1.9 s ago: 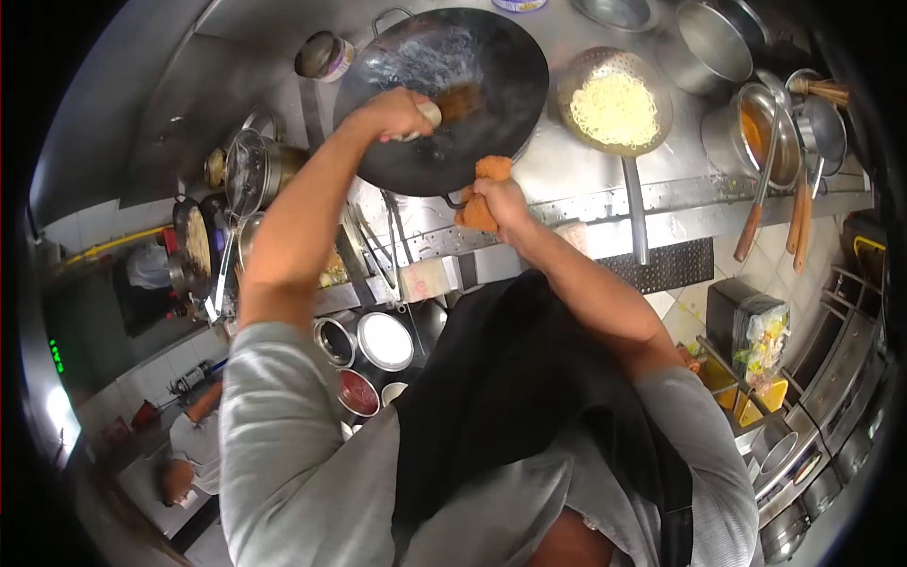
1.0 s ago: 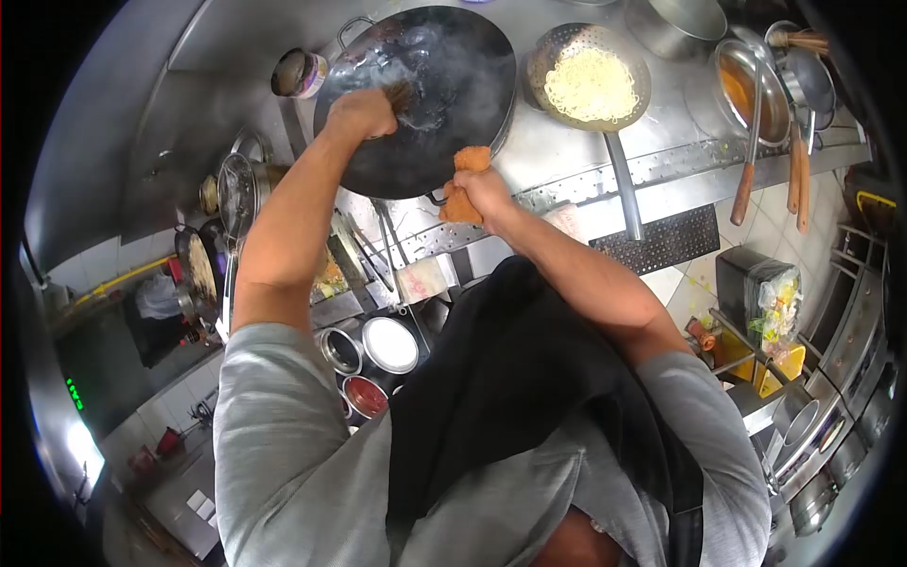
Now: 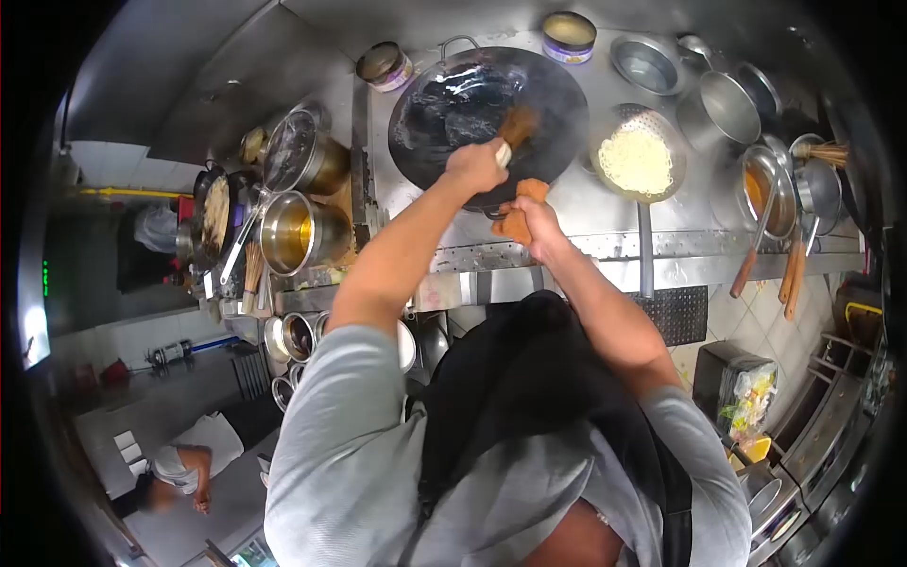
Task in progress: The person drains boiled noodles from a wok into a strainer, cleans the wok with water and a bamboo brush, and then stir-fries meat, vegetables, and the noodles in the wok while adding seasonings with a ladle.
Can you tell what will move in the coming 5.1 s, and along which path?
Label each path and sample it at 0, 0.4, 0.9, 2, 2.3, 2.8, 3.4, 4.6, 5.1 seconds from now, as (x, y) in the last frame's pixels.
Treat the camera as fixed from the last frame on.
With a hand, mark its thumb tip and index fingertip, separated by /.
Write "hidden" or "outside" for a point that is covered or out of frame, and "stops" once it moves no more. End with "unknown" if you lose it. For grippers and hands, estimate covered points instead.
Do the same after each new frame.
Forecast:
black wok: (489, 128) (481, 162) (487, 145) (481, 120) stops
bamboo wok brush: (513, 135) (394, 151) (437, 86) (428, 235) stops
orange cloth: (522, 213) (526, 272) (523, 289) (568, 268) (673, 348) (712, 422) (709, 403) (603, 302) (571, 272)
steel ladle with wooden handle: (761, 227) (761, 227) (761, 227) (761, 227) (761, 227) (774, 228) (766, 258) (464, 211) (440, 224)
left hand: (504, 176)/(501, 147) (365, 190)/(367, 146) (388, 129)/(409, 80) (434, 285)/(417, 267) (512, 259)/(521, 251) (765, 265)/(767, 233) (751, 313)/(749, 279) (457, 298)/(462, 259) (443, 255)/(439, 237)
right hand: (514, 200)/(507, 203) (526, 255)/(512, 257) (532, 270)/(503, 269) (571, 240)/(554, 245) (692, 331)/(672, 326) (726, 413)/(717, 409) (727, 391)/(717, 392) (591, 306)/(602, 287) (560, 290)/(567, 268)

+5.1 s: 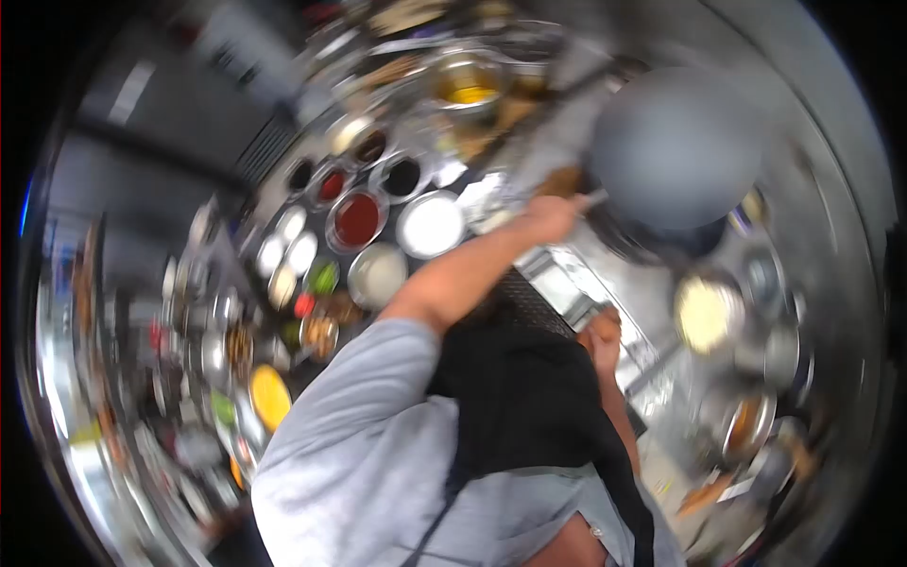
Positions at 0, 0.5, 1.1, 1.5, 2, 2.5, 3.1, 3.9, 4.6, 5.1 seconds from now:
steel onion bowl: hidden (221, 318) (221, 318) (221, 318) (221, 318) (227, 309) (227, 269) (651, 117) (333, 161) (228, 463)
sliced red onion: hidden hidden hidden hidden (192, 368) (227, 315) (231, 276) (631, 167) (678, 211) (678, 211)
left hand: (572, 217)/(578, 205) (431, 293)/(443, 279) (366, 410)/(366, 400) (327, 371)/(324, 358) (271, 395)/(270, 385) (208, 319)/(208, 317) (203, 277)/(200, 272) (663, 116)/(669, 110) (289, 192)/(276, 181) (235, 483)/(237, 483)
right hand: (590, 327)/(605, 320) (536, 289)/(546, 281) (459, 295)/(469, 301) (491, 329)/(494, 330) (455, 323)/(459, 325) (495, 351)/(498, 355) (390, 299)/(399, 304) (630, 134)/(629, 122) (686, 203)/(689, 196) (405, 323)/(403, 318)

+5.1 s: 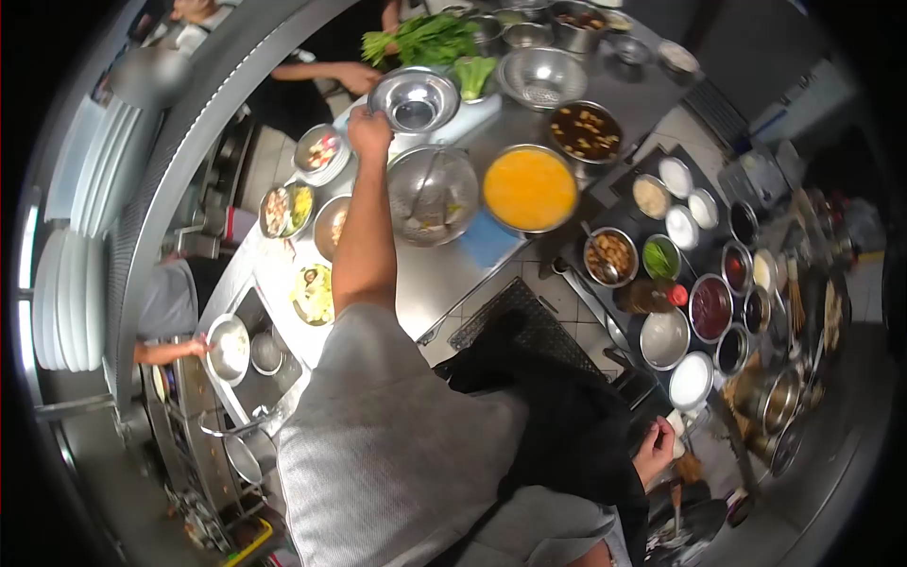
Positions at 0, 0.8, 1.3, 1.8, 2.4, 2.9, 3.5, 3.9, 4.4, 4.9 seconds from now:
steel onion bowl: (414, 101) hidden hidden hidden (410, 155) stops
steel vegetable bowl: (315, 293) (315, 293) (291, 313) (414, 207) (685, 446) (692, 555) (703, 547) (688, 466) outside (697, 558)
steel meat bowl: (333, 228) (333, 228) (333, 230) (547, 260) outside outside outside (722, 544) outside outside
meat pieces: (339, 227) (339, 227) (337, 232) (530, 250) outside (670, 535) stops
chopped cabbage and mixed vegetables: (315, 293) (319, 295) (300, 322) (401, 200) (679, 413) (690, 524) (653, 545) stops
left hand: (380, 111)/(378, 111) (298, 309)/(296, 319) (292, 349)/(294, 345) (365, 203)/(370, 192) (688, 435)/(691, 432) (687, 548)/(688, 544) (694, 544)/(694, 539) (669, 463)/(668, 456) outside (694, 563)/(695, 563)
right hand: (656, 427)/(658, 419) (430, 287)/(432, 287) (349, 235)/(351, 247) (576, 293)/(575, 289) outside outside outside (704, 555)/(698, 561) outside outside

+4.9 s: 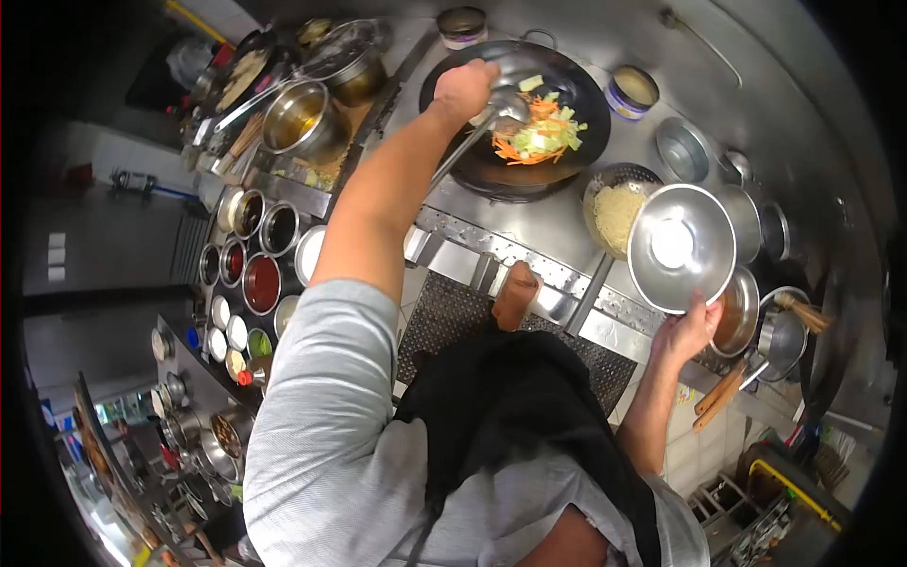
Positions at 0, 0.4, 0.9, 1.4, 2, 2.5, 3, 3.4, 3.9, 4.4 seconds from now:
steel ladle with wooden handle: (468, 142) (468, 142) (468, 142) (468, 142) (438, 147) (274, 284) (245, 311) (246, 308) (237, 305) (291, 229)
steel vegetable bowl: (485, 78) (341, 272) (371, 517) hidden hidden hidden hidden hidden hidden hidden
steel meat bowl: (682, 248) (366, 237) (367, 516) hidden hidden hidden hidden hidden hidden hidden
left hand: (490, 81)/(488, 78) (337, 291)/(342, 295) (395, 522)/(397, 522) (330, 386)/(332, 381) (395, 218)/(396, 186) (277, 363)/(263, 334) (259, 339)/(251, 328) (256, 331)/(254, 326) (241, 328)/(241, 331) (278, 311)/(283, 284)
right hand: (697, 292)/(701, 296) (406, 231)/(423, 238) (338, 398)/(339, 392) (448, 313)/(448, 311) (532, 312)/(531, 311) (443, 251)/(444, 250) (439, 278)/(440, 277) (458, 281)/(459, 280) (468, 270)/(469, 269) (452, 183)/(462, 167)

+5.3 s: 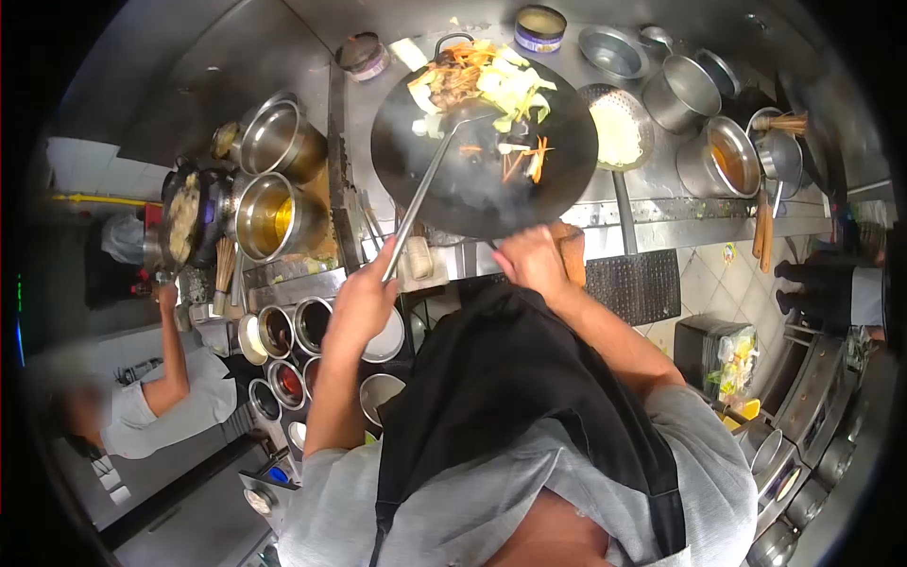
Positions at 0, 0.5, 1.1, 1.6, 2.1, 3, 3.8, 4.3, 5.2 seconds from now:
black wok: (483, 149) (478, 139) (466, 101) (474, 114) (468, 109) (461, 98) stops
steel ladle with wooden handle: (427, 184) (442, 187) (451, 122) (420, 186) (394, 180) (698, 105) (721, 108) (603, 92) (420, 125)
perforated steel strainer with long handle: (618, 129) (618, 129) (618, 129) (618, 129) (618, 129) (618, 129) (618, 129) (618, 135) (579, 76)
boiled noodles: (615, 133) (615, 133) (615, 133) (615, 133) (615, 133) (615, 133) (615, 133) (616, 142) (584, 86)
meat pieces: (456, 85) (432, 125) (444, 99) (456, 113) (459, 104) (451, 101) stops
chopped cabbage and mixed vegetables: (493, 85) (482, 96) (478, 101) (484, 114) (484, 116) (478, 104) stops
left hand: (395, 284)/(391, 237) (410, 282)/(404, 238) (438, 166)/(434, 137) (373, 265)/(375, 224) (355, 267)/(349, 231) (692, 127)/(690, 120) (714, 117)/(715, 121) (581, 126)/(595, 121) (402, 183)/(398, 153)
right hand: (497, 258)/(510, 256) (499, 249)/(511, 249) (480, 178)/(487, 177) (470, 195)/(479, 196) (476, 184)/(484, 184) (689, 296)/(692, 281) (669, 264)/(669, 249) (637, 223)/(635, 225) (603, 207)/(601, 199)

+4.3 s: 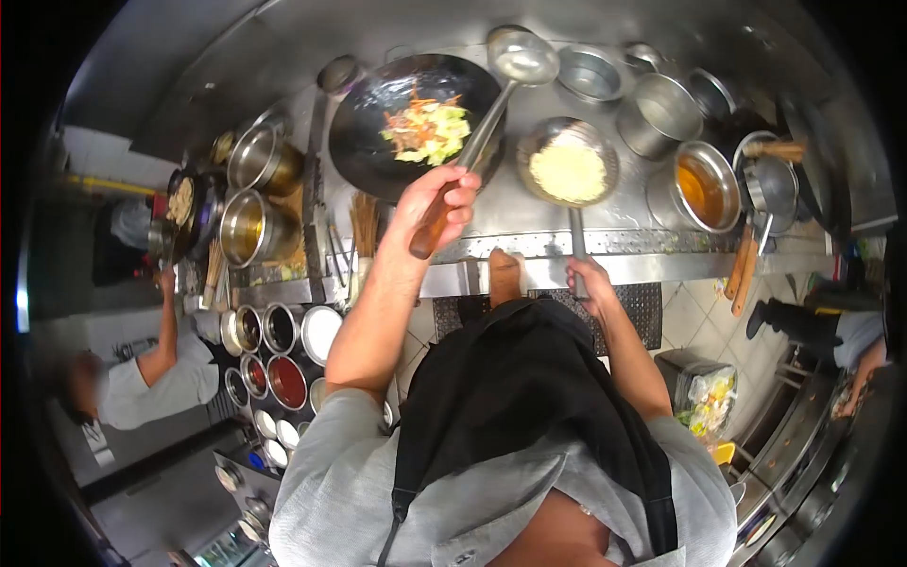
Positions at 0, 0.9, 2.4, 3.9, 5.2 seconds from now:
steel ladle with wooden handle: (483, 130) (358, 161) (335, 180) (335, 290) (265, 412)
perforated steel strainer with long handle: (568, 163) (503, 105) (399, 66) (543, 165) (543, 165)
boiled noodles: (567, 170) (517, 114) (425, 136) stops
left hand: (458, 169)/(480, 161) (339, 214)/(339, 186) (333, 251)/(325, 221) (361, 408)/(367, 395) (277, 484)/(276, 482)
right hand: (569, 259)/(570, 260) (504, 247)/(510, 236) (468, 196)/(477, 170) (392, 338)/(388, 313) (304, 438)/(304, 422)

